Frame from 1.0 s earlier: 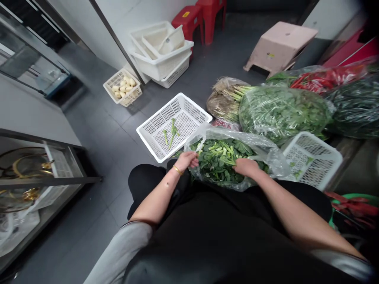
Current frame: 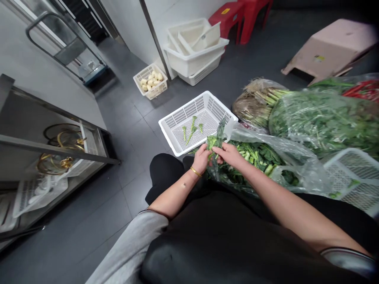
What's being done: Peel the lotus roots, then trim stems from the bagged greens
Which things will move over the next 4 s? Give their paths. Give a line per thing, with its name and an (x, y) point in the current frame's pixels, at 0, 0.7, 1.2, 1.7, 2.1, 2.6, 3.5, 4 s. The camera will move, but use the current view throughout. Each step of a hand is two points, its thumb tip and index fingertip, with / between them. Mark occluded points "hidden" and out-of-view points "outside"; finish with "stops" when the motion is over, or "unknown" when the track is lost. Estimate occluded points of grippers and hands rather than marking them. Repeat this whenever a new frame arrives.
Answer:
left hand: (214, 150)/(211, 151) (212, 149)/(212, 154) (206, 143)/(205, 153) (205, 147)/(208, 155) (206, 146)/(210, 158) (213, 148)/(212, 154) unknown
right hand: (210, 148)/(216, 156) (212, 156)/(215, 158) (206, 174)/(212, 177) (205, 175)/(207, 176) (210, 150)/(212, 158) (211, 147)/(216, 155) (256, 161)/(258, 164) (257, 161)/(258, 157)

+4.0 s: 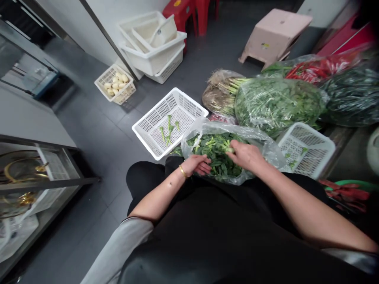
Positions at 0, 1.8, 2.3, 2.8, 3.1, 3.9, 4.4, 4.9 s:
leafy green stalk: (227, 149) (182, 153) (179, 154) (182, 145) (178, 148) (192, 149) (214, 146) (167, 133)
left hand: (208, 153)/(209, 161) (181, 150)/(184, 160) (178, 149)/(177, 156) (183, 154)/(178, 155) (181, 151)/(179, 150) (191, 155)/(189, 150) (214, 146)/(215, 152) (167, 124)/(162, 123)
right hand: (226, 155)/(228, 151) (183, 151)/(187, 155) (178, 158)/(183, 162) (182, 149)/(186, 156) (183, 175)/(190, 172) (192, 144)/(199, 152) (216, 146)/(215, 147) (267, 144)/(268, 140)

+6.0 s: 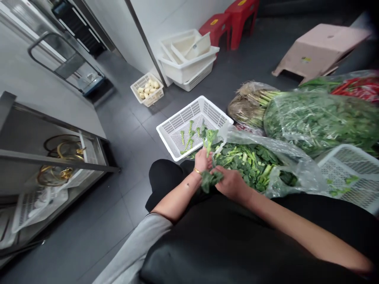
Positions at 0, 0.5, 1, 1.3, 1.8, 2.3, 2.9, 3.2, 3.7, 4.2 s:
leafy green stalk: (208, 146) (204, 148) (211, 150) (209, 150) (212, 152) (198, 147) (208, 149) (206, 154) (198, 134) hidden
left hand: (207, 145)/(212, 156) (210, 156)/(208, 152) (210, 148)/(211, 158) (206, 151)/(206, 160) (208, 148)/(211, 162) (194, 149)/(198, 164) (205, 150)/(207, 166) (201, 149)/(205, 159) (198, 135)/(200, 138) (233, 156)/(234, 162)
right hand: (213, 168)/(216, 172) (208, 174)/(209, 175) (211, 157)/(216, 161) (215, 155)/(218, 164) (213, 150)/(218, 158) (204, 159)/(207, 164) (204, 151)/(215, 161) (205, 161)/(206, 163) (234, 161)/(238, 165) (248, 137)/(249, 144)

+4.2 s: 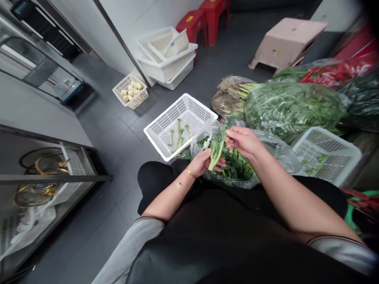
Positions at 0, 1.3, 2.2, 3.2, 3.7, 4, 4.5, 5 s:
leafy green stalk: (217, 148) (185, 149) (192, 150) (194, 146) (196, 147) (188, 144) (171, 134) hidden
right hand: (225, 132)/(228, 138) (192, 173)/(195, 175) (190, 159)/(193, 161) unknown

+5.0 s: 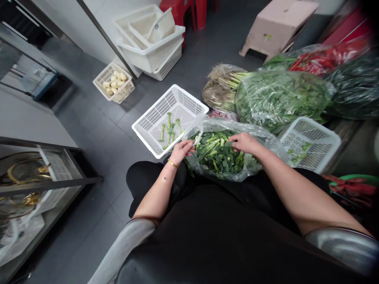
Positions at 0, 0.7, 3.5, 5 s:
leafy green stalk: hidden (224, 154) (185, 140) (158, 129)
left hand: (193, 143)/(194, 144) (197, 157)/(196, 151) (179, 148)/(181, 155) (154, 129)/(157, 132)
right hand: (233, 147)/(226, 147) (224, 159)/(223, 162) (179, 145)/(188, 154) (185, 174)/(184, 166)

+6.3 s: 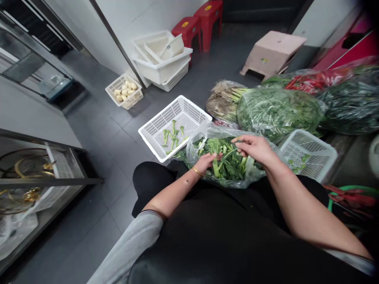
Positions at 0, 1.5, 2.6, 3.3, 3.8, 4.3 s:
thick leafy green stalk: (217, 160) (178, 143) (183, 145) (188, 146) (187, 147) (189, 151)
right hand: (233, 143)/(232, 142) (188, 176)/(191, 172) (189, 178)/(191, 179) (190, 179)/(194, 184) (190, 167)/(192, 172) (191, 159)/(192, 163)

